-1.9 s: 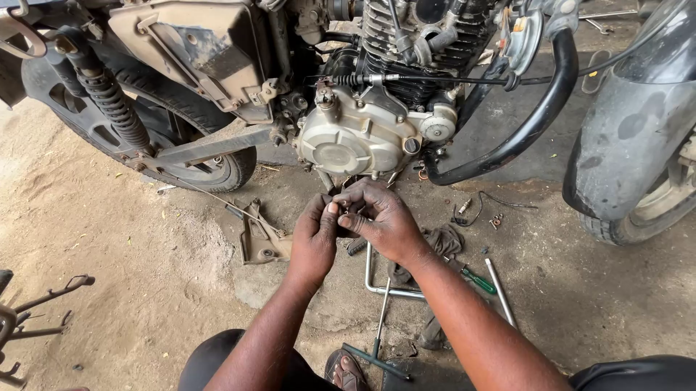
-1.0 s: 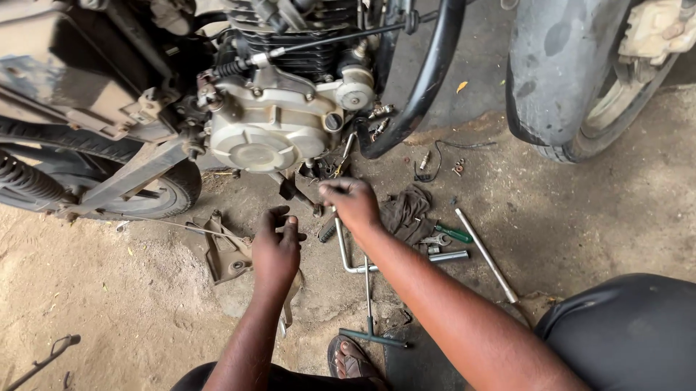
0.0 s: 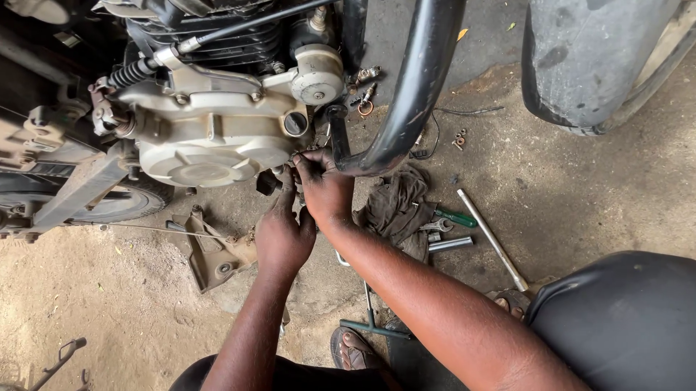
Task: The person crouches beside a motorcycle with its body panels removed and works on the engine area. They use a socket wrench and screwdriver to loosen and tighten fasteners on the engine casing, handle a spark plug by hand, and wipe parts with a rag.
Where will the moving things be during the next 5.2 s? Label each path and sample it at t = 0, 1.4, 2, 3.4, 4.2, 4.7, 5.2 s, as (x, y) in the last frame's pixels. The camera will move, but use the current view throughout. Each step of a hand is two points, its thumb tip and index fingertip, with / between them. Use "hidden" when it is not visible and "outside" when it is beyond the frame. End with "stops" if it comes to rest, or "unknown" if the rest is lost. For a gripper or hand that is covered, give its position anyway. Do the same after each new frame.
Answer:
left hand: (309, 209)/(285, 168) (312, 206)/(291, 163) (327, 194)/(295, 158) (296, 157)/(294, 161) (295, 155)/(294, 154) (295, 153)/(294, 149) (289, 153)/(288, 151)
right hand: (296, 159)/(301, 161) (295, 160)/(305, 157) (294, 152)/(305, 152) (302, 153)/(308, 147) (321, 159)/(329, 158) (353, 288)/(357, 277) (438, 227)/(439, 214)

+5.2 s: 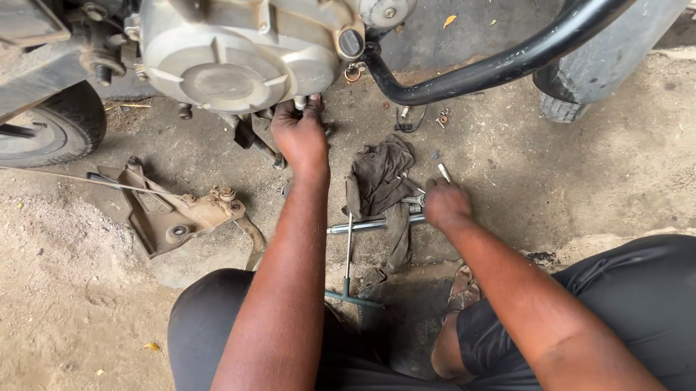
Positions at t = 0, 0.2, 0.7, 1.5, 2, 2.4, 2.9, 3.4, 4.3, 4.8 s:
green-handled screwdriver: (428, 192) (417, 187) (371, 155) (365, 153) (365, 155) (368, 153) (369, 155) (365, 150) stops
left hand: (316, 94)/(313, 93) (318, 94)/(311, 90) (318, 92)/(329, 94) (323, 90)/(334, 94) (322, 92)/(335, 96) (321, 93)/(335, 96) (321, 91)/(333, 92) (323, 94)/(337, 97) (337, 95)/(344, 100) (336, 96)/(343, 100)
right hand: (434, 202)/(435, 190) (422, 192)/(427, 165) (370, 168)/(379, 154) (364, 167)/(366, 150) (364, 167)/(365, 151) (364, 164)/(367, 147) (363, 167)/(371, 150) (362, 159)/(367, 145) stops

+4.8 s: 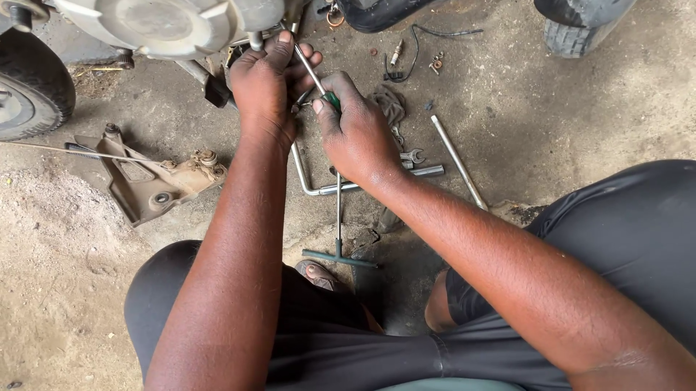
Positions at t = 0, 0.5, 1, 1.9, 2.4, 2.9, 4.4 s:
green-handled screwdriver: (326, 96) (322, 95) (317, 102) (373, 116) (328, 147) (332, 158) (319, 110)
left hand: (283, 35)/(293, 40) (277, 33)/(293, 42) (282, 34)/(292, 41) (248, 55)/(248, 42) (122, 83)/(128, 74) (134, 83)/(138, 73) (255, 123)/(261, 127)
right hand: (317, 102)/(323, 92) (314, 102)/(321, 91) (312, 104)/(313, 100) (367, 120)/(371, 112) (325, 151)/(324, 148) (336, 156)/(332, 155) (307, 118)/(309, 82)

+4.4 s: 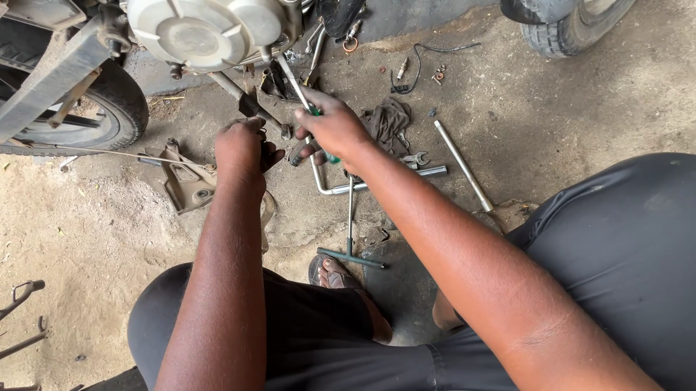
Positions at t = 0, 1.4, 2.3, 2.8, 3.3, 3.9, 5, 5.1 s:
green-handled screwdriver: (311, 110) (306, 95) (308, 95) (311, 104) (316, 87) (312, 64) (318, 62) (317, 64)
small metal ring clip: hidden (264, 129) (242, 119) (283, 94) (290, 66) (287, 53) (293, 46) (292, 47)
left hand: (259, 121)/(264, 125) (257, 125)/(262, 114) (237, 125)/(237, 116) (277, 95)/(279, 88) (283, 72)/(284, 67) (284, 58)/(286, 62) (284, 51)/(288, 64) (284, 49)/(286, 63)
right hand: (299, 115)/(304, 87) (296, 95)/(300, 68) (298, 94)/(298, 95) (291, 108)/(295, 106) (300, 77)/(299, 80) (294, 53)/(293, 56) stops

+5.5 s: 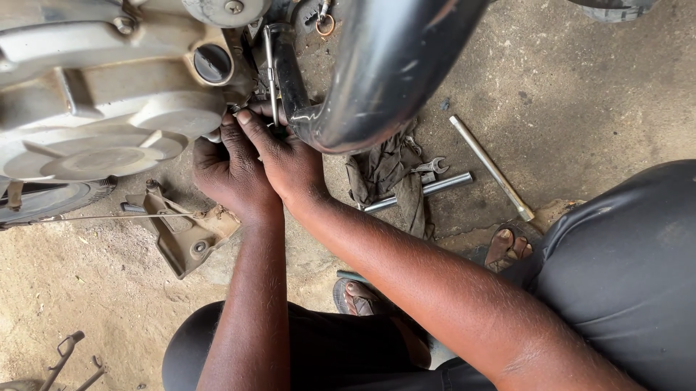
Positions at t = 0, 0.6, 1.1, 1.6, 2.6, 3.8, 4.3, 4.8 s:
green-handled screwdriver: (275, 117) (274, 113) hidden hidden (296, 191) (268, 187) stops
left hand: (226, 120)/(234, 135) (227, 118)/(237, 129) (234, 114)/(235, 120) (241, 127)/(242, 143) (217, 123)/(217, 115) (216, 120)/(235, 118) (216, 120)/(234, 118) (215, 121)/(229, 117)
right hand: (244, 118)/(244, 117) (241, 116)/(245, 114) (248, 117)/(253, 109) (246, 111)/(257, 105) (288, 201)/(289, 164) (266, 196)/(262, 165) (266, 199)/(255, 163) (266, 199)/(261, 167)

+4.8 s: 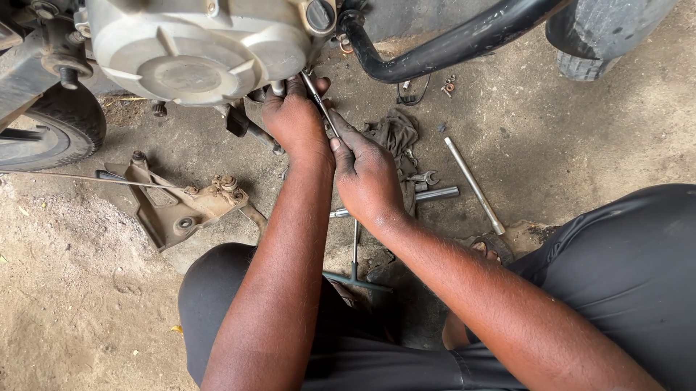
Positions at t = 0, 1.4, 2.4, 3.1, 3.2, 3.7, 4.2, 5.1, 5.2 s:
right hand: (334, 142)/(332, 115) (329, 138)/(329, 112) (324, 140)/(324, 114) (325, 139)/(323, 112) (324, 139)/(322, 111) stops

